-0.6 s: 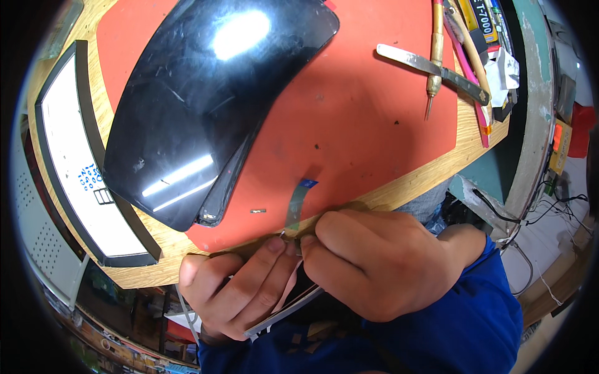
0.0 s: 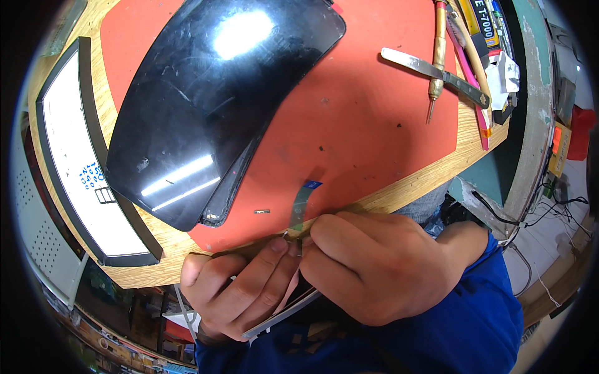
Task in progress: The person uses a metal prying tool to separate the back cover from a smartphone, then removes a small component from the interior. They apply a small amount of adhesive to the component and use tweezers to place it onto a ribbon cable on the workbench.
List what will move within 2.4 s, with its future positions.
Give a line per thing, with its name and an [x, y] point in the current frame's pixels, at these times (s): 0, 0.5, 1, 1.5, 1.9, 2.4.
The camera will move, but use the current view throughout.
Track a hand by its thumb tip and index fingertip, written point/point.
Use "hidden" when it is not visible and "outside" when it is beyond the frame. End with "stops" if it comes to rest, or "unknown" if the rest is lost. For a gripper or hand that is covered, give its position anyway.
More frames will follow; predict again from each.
thin smartphone panel with flex cable: [285, 303] [282, 305] [290, 294] [292, 272] [304, 275] [332, 269]
left hand: [289, 265]/[295, 251] [290, 266]/[291, 255] [280, 253]/[288, 243] [282, 243]/[280, 237] [288, 243]/[283, 241] [294, 251]/[287, 257]
right hand: [326, 276]/[327, 257] [322, 281]/[324, 257] [321, 254]/[318, 244] [324, 244]/[311, 233] [332, 251]/[319, 245] [355, 241]/[346, 247]

